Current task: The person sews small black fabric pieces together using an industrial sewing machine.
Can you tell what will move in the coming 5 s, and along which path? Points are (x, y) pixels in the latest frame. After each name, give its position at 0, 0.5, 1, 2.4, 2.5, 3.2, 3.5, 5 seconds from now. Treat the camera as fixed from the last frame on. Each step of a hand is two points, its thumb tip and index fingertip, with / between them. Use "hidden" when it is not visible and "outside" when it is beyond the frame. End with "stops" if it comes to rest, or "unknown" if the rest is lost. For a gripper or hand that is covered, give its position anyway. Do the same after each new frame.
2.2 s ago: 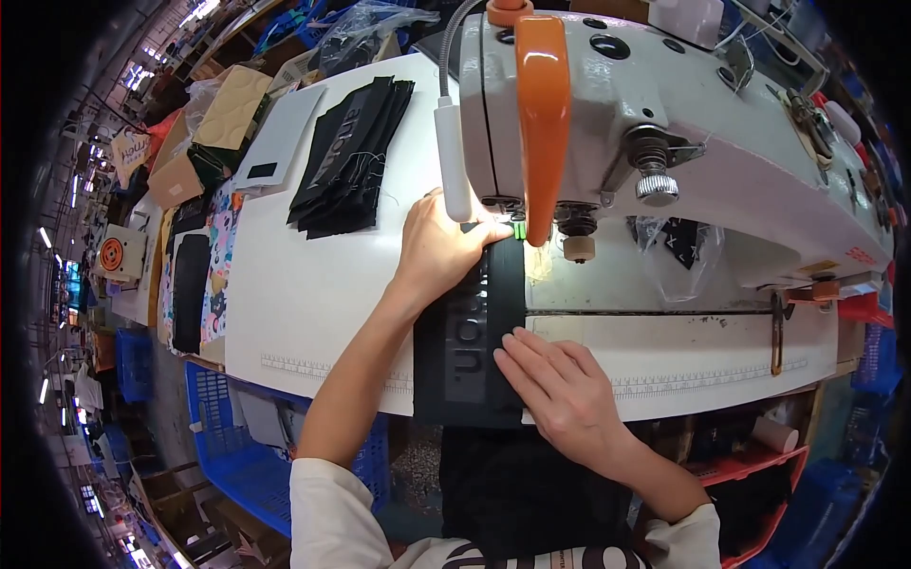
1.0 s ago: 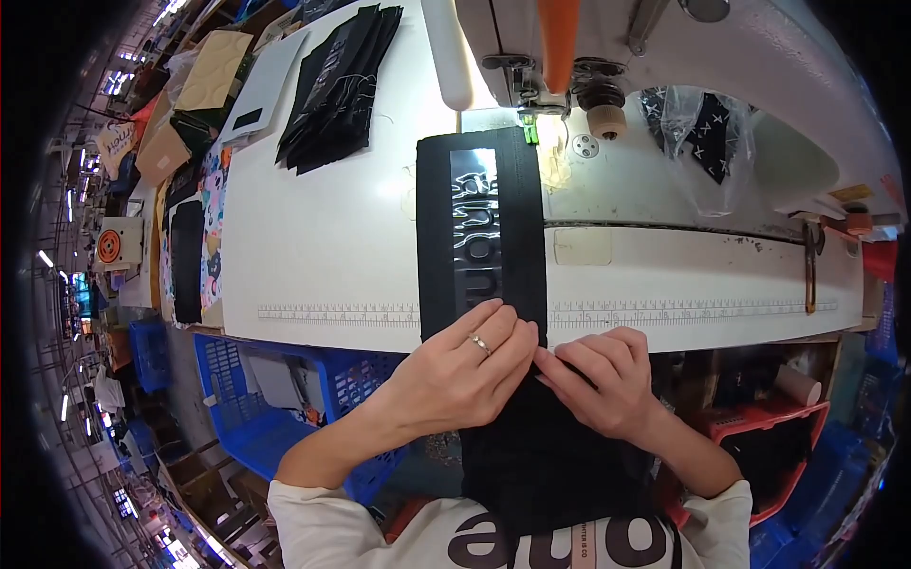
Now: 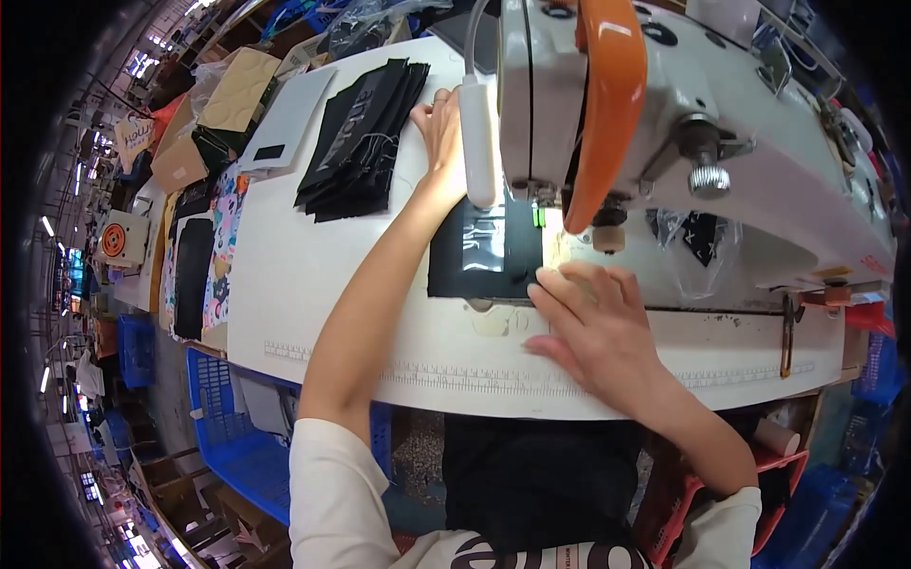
black fabric panel with glossy logo: (487, 216) (486, 179) (457, 148) (412, 67) (363, 85) (358, 112) hidden hidden
stack of black fabric panels: (359, 141) (359, 141) (359, 141) (359, 141) (359, 141) (346, 141) (263, 191) (279, 279)
left hand: (489, 117)/(481, 114) (489, 132)/(490, 121) (500, 243)/(518, 221) (389, 109)/(371, 106) (346, 117)/(326, 107) (385, 160)/(361, 133) (201, 229)/(205, 229) (253, 170)/(254, 140)
right hand: (537, 351)/(540, 299) (529, 322)/(537, 260) (536, 315)/(542, 260) (536, 320)/(535, 278) (533, 321)/(535, 279) unknown

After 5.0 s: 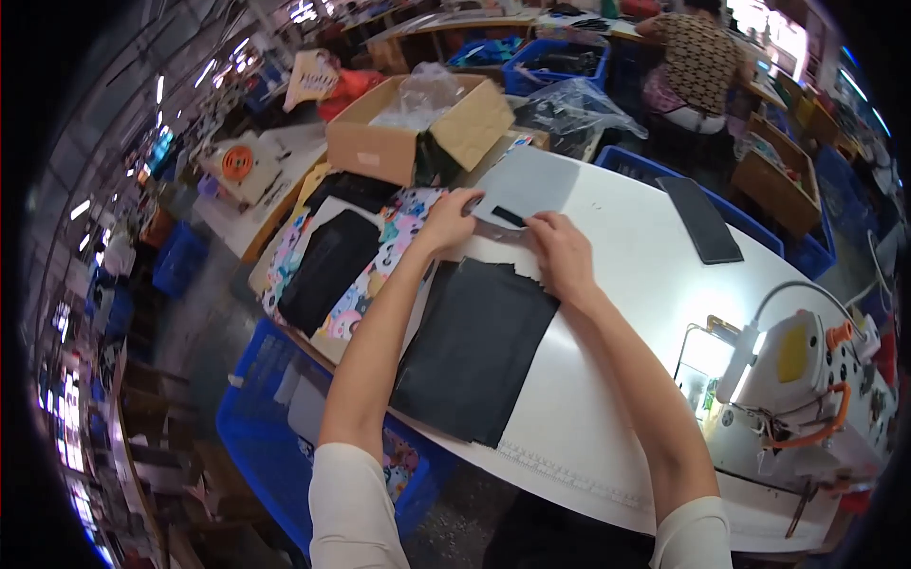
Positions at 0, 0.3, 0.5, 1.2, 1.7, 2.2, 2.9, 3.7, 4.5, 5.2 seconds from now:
thick stack of gray fabric panels: hidden (300, 408) (300, 408) (315, 398) (314, 400) (313, 408) (315, 415) (290, 442) (305, 549) (518, 149)
left hand: (472, 219)/(481, 189) (480, 221)/(477, 205) (328, 323)/(331, 313) (309, 425)/(293, 416) (310, 396)/(312, 380) (310, 392)/(313, 383) (311, 394)/(314, 387) (279, 453)/(277, 443) (273, 554)/(257, 534) (361, 291)/(378, 291)
right hand: (539, 237)/(532, 220) (555, 253)/(552, 224) (524, 392)/(519, 349) (504, 476)/(495, 440) stops

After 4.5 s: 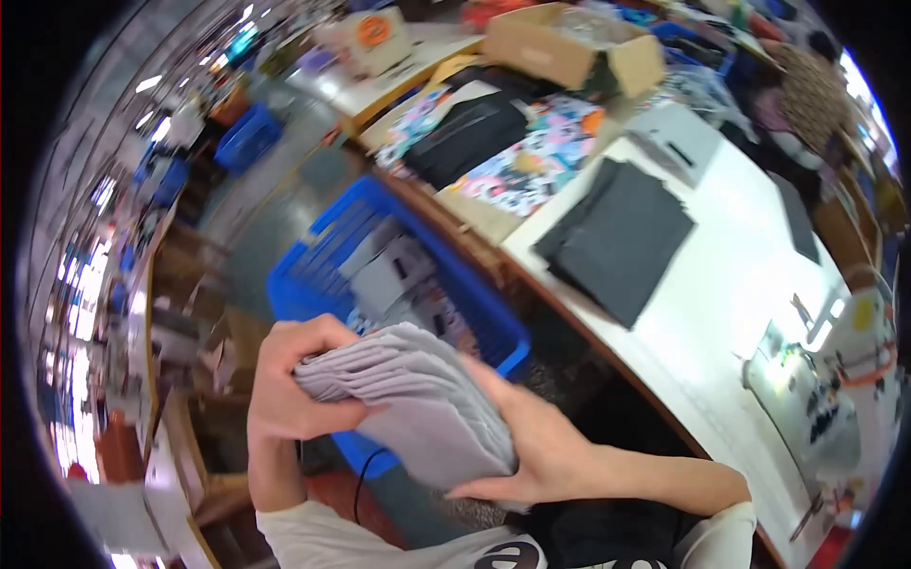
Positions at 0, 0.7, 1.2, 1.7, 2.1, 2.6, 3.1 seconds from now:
thick stack of gray fabric panels: (420, 398) (679, 97) (680, 126) (683, 130) (681, 132) stops
gray fabric panel with black patch: hidden hidden hidden hidden (719, 141) (727, 354) (728, 380)
left hand: (372, 399)/(363, 363) (570, 134)/(578, 144) (652, 130)/(644, 111) (670, 138)/(677, 115) (673, 152)/(689, 141) (751, 287)/(766, 273) (615, 401)/(605, 389)
right hand: (458, 486)/(455, 365) (689, 109)/(710, 98) (696, 131)/(712, 118) (707, 139)/(708, 140) (751, 161)/(751, 157) (723, 435)/(725, 415) (683, 501)/(685, 489)

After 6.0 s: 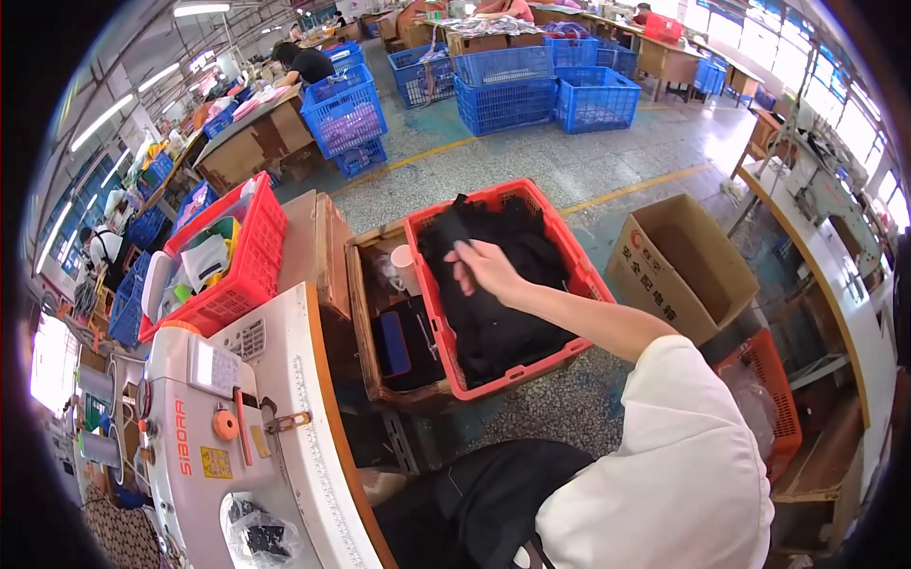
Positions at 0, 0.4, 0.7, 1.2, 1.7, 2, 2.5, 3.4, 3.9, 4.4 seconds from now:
narrow black fabric strip: hidden (324, 373) (309, 471) outside outside outside outside outside outside outside

